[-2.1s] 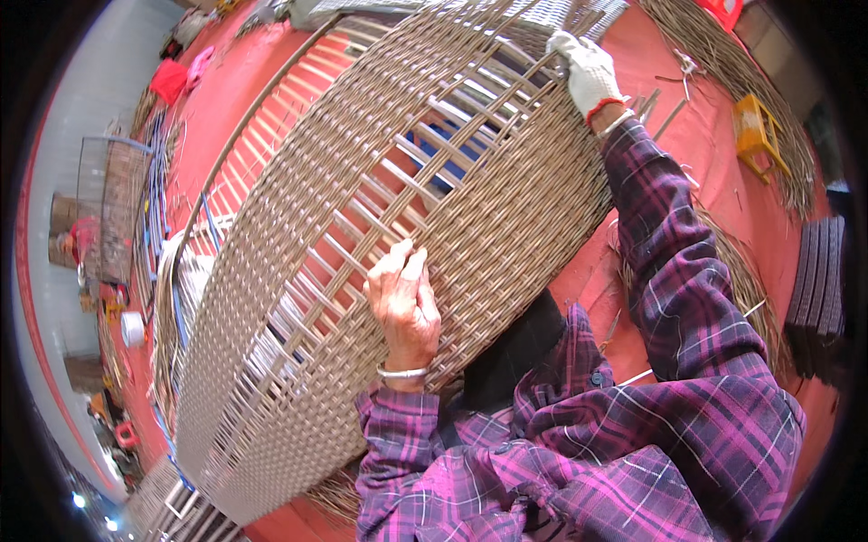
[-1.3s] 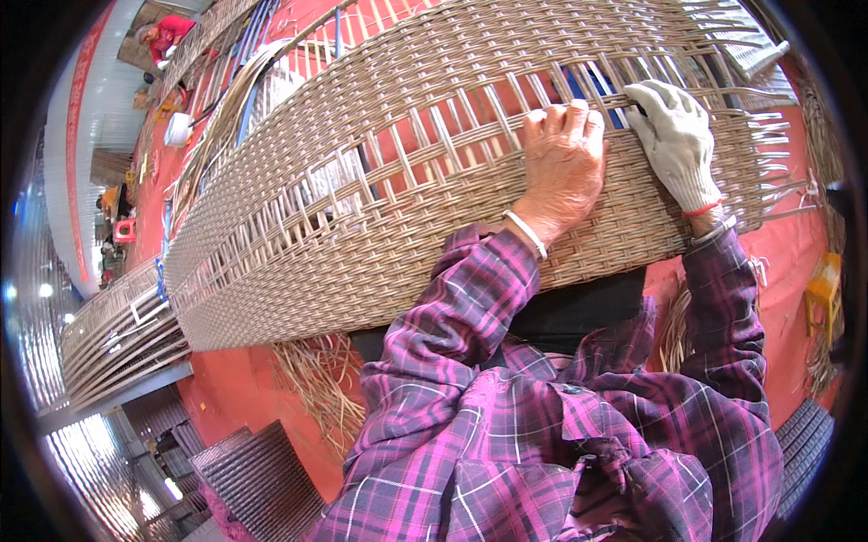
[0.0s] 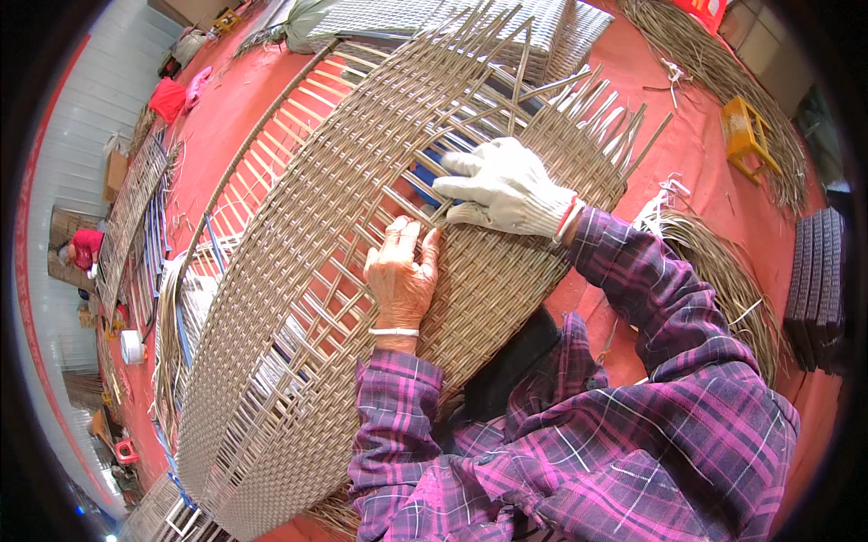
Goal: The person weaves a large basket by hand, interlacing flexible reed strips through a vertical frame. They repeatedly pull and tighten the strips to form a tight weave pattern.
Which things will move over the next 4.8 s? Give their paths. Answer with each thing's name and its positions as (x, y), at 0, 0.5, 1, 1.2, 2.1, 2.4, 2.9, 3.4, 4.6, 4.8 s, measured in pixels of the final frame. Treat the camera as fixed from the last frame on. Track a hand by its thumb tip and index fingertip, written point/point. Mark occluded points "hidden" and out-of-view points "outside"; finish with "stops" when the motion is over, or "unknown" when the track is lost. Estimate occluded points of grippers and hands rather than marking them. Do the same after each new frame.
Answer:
large woven wicker panel: (366, 244) (372, 244) (366, 240) (369, 247) (332, 327) (333, 319) (322, 344) (315, 343) (327, 356) (329, 352)
left hand: (434, 236)/(416, 226) (433, 238)/(417, 225) (429, 237)/(415, 224) (416, 254)/(410, 230) (379, 309)/(360, 289) (342, 323)/(332, 312) (365, 323)/(352, 312) (378, 257)/(366, 265) (333, 349)/(316, 335) (333, 351)/(317, 342)
right hand: (449, 219)/(441, 185) (464, 139)/(461, 101) (467, 183)/(453, 138) (414, 265)/(394, 226) (411, 264)/(395, 235) (373, 266)/(373, 250) (378, 273)/(391, 257) (381, 200)/(402, 183) (358, 310)/(352, 291) (360, 326)/(356, 305)

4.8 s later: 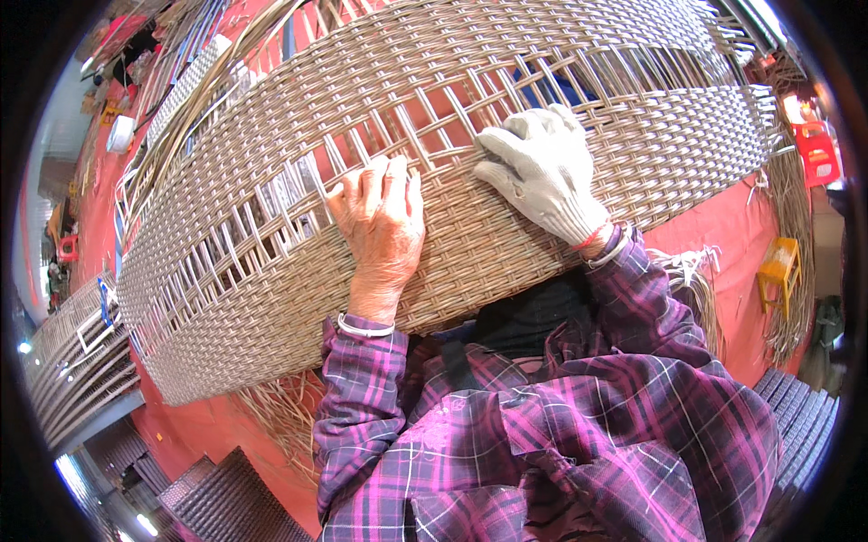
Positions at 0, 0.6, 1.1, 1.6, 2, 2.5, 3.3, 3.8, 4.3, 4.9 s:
large woven wicker panel: (414, 176) (441, 166) (458, 162) (457, 127) (452, 132) (443, 134) (383, 177) (345, 196) (324, 220) (306, 221)
left hand: (414, 179)/(405, 159) (460, 206)/(460, 168) (524, 182)/(523, 139) (449, 169)/(450, 146) (426, 121)/(436, 96) (466, 169)/(462, 146) (349, 199)/(347, 182) (356, 199)/(348, 172) (343, 248)/(328, 221) (274, 217)/(262, 208)
right hand: (477, 167)/(486, 143) (561, 123)/(579, 83) (562, 139)/(571, 109) (518, 146)/(518, 133) (479, 98)/(483, 92) (551, 74)/(548, 72) (397, 166)/(387, 159) (379, 196)/(368, 162) (381, 214)/(368, 164) (290, 237)/(277, 199)

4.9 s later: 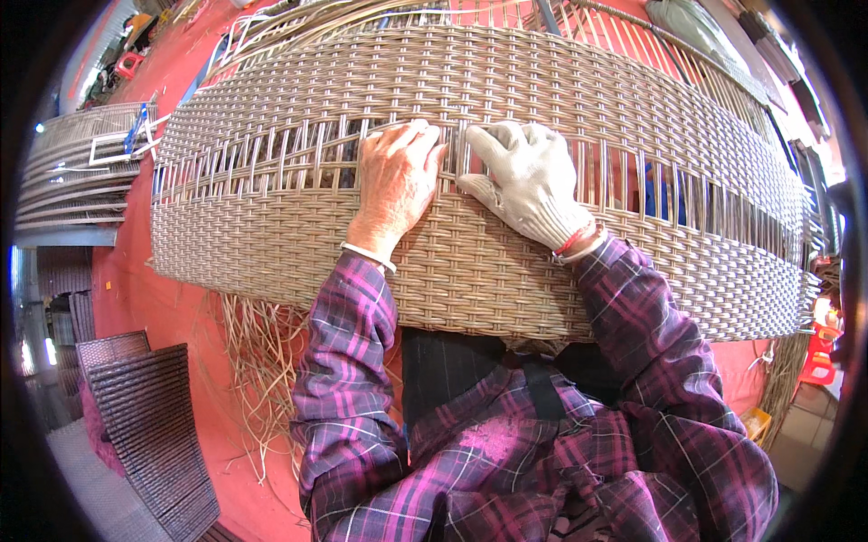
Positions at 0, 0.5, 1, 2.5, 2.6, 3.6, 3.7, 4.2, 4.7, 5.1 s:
large woven wicker panel: (481, 176) (484, 184) (389, 209) (316, 259) (316, 259) (282, 261) (276, 259) (247, 266) (226, 277) (230, 281)
left hand: (444, 150)/(435, 133) (456, 174)/(434, 187) (495, 188)/(471, 194) (316, 269)/(302, 248) (314, 268)/(301, 247) (239, 267)/(229, 253) (239, 268)/(227, 254) (247, 281)/(231, 266) (187, 292)/(182, 280) (191, 285)/(189, 274)
right hand: (461, 180)/(474, 138) (457, 192)/(478, 187) (503, 193)/(517, 192) (336, 265)/(336, 230) (332, 265)/(332, 232) (318, 255)/(298, 220) (293, 276)/(267, 244) (248, 286)/(246, 263) (243, 292)/(239, 269) (244, 295)/(229, 271)

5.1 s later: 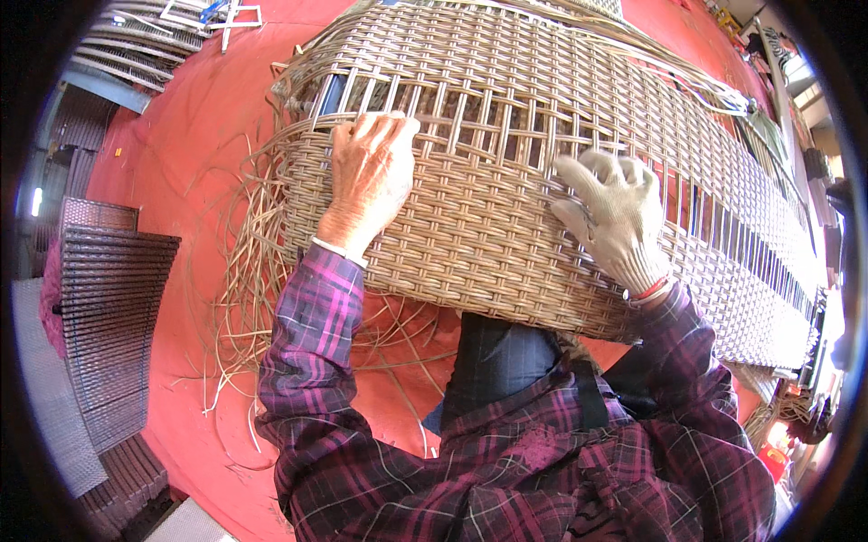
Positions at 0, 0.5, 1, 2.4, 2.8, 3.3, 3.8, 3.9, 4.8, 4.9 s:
large woven wicker panel: (542, 176) (534, 169) (526, 163) (533, 179) (567, 192) (593, 197) (629, 214) (640, 217) (678, 208) (678, 204)
left hand: (404, 145)/(413, 128) (387, 116)/(403, 100) (340, 89)/(345, 78) (409, 111)/(407, 105) (415, 110)/(413, 93) (559, 152)/(560, 141) (537, 121)/(536, 121) (556, 128)/(560, 126) (637, 200)/(631, 179) (635, 196)/(628, 174)
right hand: (560, 203)/(563, 166) (494, 154)/(495, 122) (494, 154)/(495, 126) (476, 143)/(491, 111) (529, 182)/(546, 147) (577, 166)/(594, 134) (652, 283)/(681, 244) (678, 282)/(709, 249) (661, 384)/(675, 373) (638, 401)/(646, 398)

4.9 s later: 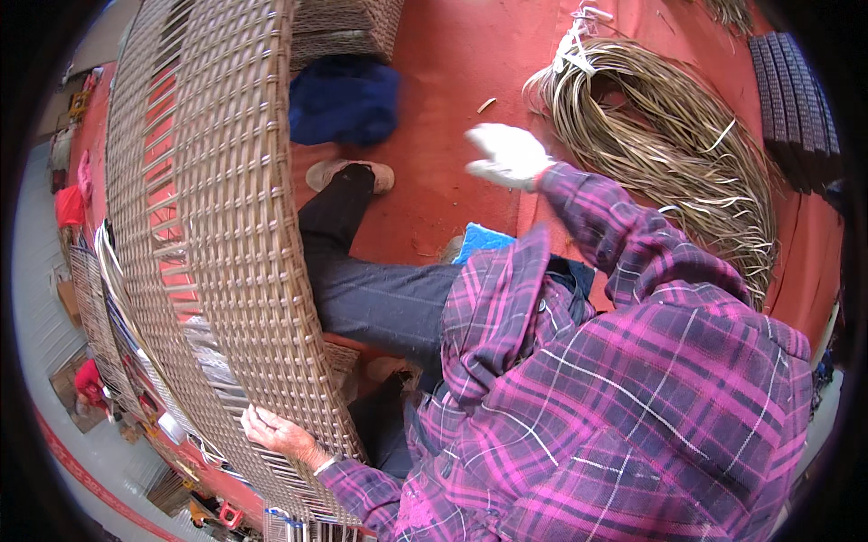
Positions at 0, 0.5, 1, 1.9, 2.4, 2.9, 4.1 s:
large woven wicker panel: (217, 237) (173, 246) (185, 236) (284, 362) stops
bunch of long tan reed strips: hidden hidden hidden (315, 482) (347, 504) (443, 491) (359, 466)
left hand: (257, 410)/(248, 407) (251, 432)/(242, 430) (253, 423)/(242, 420) (339, 517)/(321, 468) outside outside (415, 507)/(414, 504)
right hand: (470, 172)/(469, 136) (539, 115)/(545, 109) (570, 114)/(565, 115) (364, 487)/(355, 485) (359, 422)/(357, 416) (354, 302)/(360, 294) (264, 339)/(259, 328)

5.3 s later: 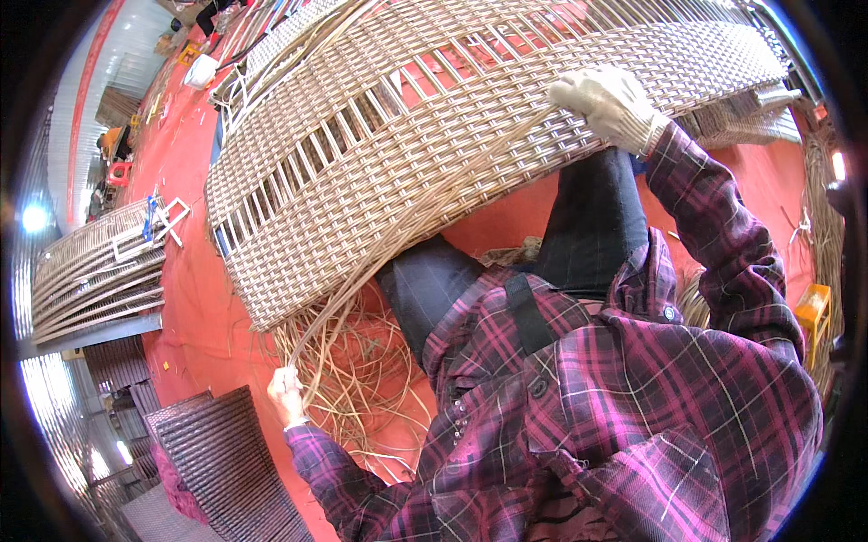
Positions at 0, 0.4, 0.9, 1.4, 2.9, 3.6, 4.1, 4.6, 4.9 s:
large woven wicker panel: (434, 122) (434, 122) (434, 122) (434, 122) (362, 166) (345, 190) (297, 230) stops
bunch of long tan reed strips: (407, 225) (392, 244) (417, 215) (432, 204) (240, 299) (234, 317) (247, 265) (248, 268) (242, 260)
left hand: (290, 365)/(295, 369) (322, 296)/(313, 279) (417, 240)/(424, 235) (438, 239)/(439, 233) (241, 313)/(242, 308) (240, 339)/(239, 329) (241, 279)/(243, 269) (252, 269)/(254, 255) (244, 262)/(247, 249)
right hand: (568, 101)/(554, 96) (458, 173)/(455, 170) (454, 169)/(437, 156) (446, 169)/(415, 161) (346, 186)/(339, 159) (351, 160)/(337, 149) (215, 259)/(210, 256) (232, 264)/(232, 256) (223, 260)/(225, 257)

